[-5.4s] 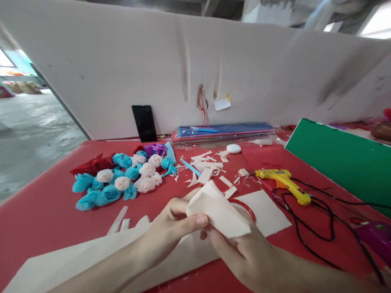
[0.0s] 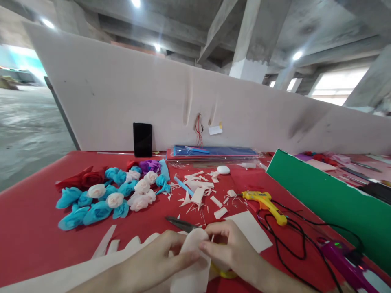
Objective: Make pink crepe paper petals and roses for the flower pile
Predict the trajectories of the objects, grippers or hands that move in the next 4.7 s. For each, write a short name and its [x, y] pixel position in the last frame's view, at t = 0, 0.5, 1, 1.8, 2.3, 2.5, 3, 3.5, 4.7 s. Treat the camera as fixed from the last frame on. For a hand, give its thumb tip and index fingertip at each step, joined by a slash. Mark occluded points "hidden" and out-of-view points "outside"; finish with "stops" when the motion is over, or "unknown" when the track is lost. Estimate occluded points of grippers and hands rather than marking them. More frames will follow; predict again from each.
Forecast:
folded pale pink crepe paper petal: [193, 260] [188, 266] [189, 288] [190, 281] [188, 281] [190, 281] [221, 253] [241, 279] [220, 254]
red and yellow handled scissors: [188, 227] [188, 227] [201, 233] [210, 177] [202, 178] [208, 178] stops
long pale pink crepe paper strip: [125, 259] [125, 259] [125, 259] [125, 259] [125, 259] [125, 259] [125, 259] [143, 266] [150, 292]
left hand: [199, 252]/[194, 266] [191, 264]/[169, 283] outside [190, 292]/outside [189, 283]/outside [188, 281]/outside [187, 292]/[200, 287] outside [161, 261]/[165, 272]
right hand: [198, 245]/[200, 254] [206, 231]/[204, 232] [230, 254]/[207, 217] [211, 178]/[209, 175] [199, 179]/[196, 178] [192, 251]/[185, 244] [219, 244]/[215, 245] [239, 263]/[226, 258] [222, 244]/[220, 250]

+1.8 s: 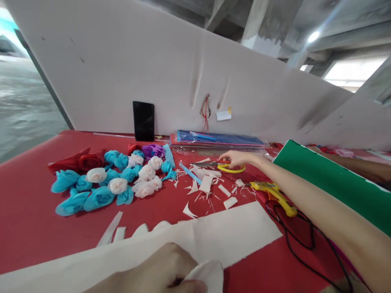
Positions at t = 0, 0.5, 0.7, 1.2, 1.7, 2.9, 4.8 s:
folded pale pink crepe paper petal: [208, 276] [205, 273] [205, 273] [241, 249] [265, 274] [243, 249] [220, 236]
long pale pink crepe paper strip: [147, 247] [147, 247] [147, 247] [147, 247] [158, 267] outside outside
left hand: [210, 288]/outside [209, 279]/outside [205, 275]/outside [206, 287]/[219, 282] outside/[229, 289] [176, 255]/[180, 265] [185, 287]/[198, 280]
right hand: [220, 166]/[217, 163] [209, 168]/[205, 167] [211, 247]/[201, 238] [237, 238]/[231, 238] [258, 257]/[241, 250] [240, 237]/[238, 244] [220, 233]/[231, 231]

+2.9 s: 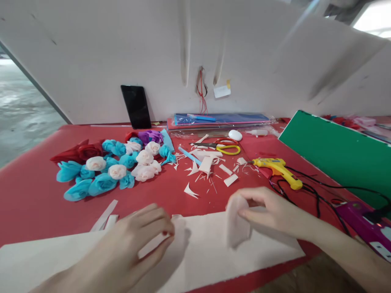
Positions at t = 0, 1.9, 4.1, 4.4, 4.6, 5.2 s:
folded pale pink crepe paper petal: [236, 221] [214, 212] [209, 212] [209, 212] [210, 208] [210, 208]
long pale pink crepe paper strip: [165, 262] [193, 263] hidden [170, 271] stops
left hand: [174, 229]/[179, 237] [184, 255]/[199, 248] unknown
right hand: [238, 211]/[236, 217] [220, 208]/[231, 206] [231, 212]/[217, 213] [229, 213]/[217, 218] stops

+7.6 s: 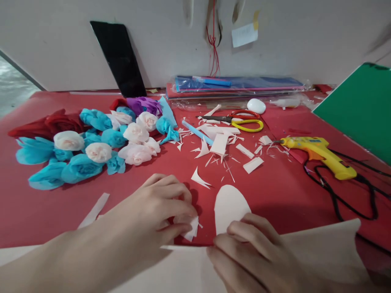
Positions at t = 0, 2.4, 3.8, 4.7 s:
long pale pink crepe paper strip: [180, 271] [145, 277] stops
small rectangular pink paper scrap: [219, 144] [219, 144] [235, 153] hidden
left hand: [191, 220]/[188, 232] outside outside outside
right hand: [226, 258]/[209, 253] [244, 153]/[246, 145] [231, 150]/[233, 145] [224, 160]/[227, 150]

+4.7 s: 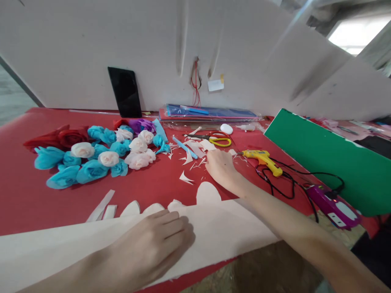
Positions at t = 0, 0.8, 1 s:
right hand: [203, 165]/[205, 158] [207, 144]/[207, 145] [206, 140]/[205, 141]

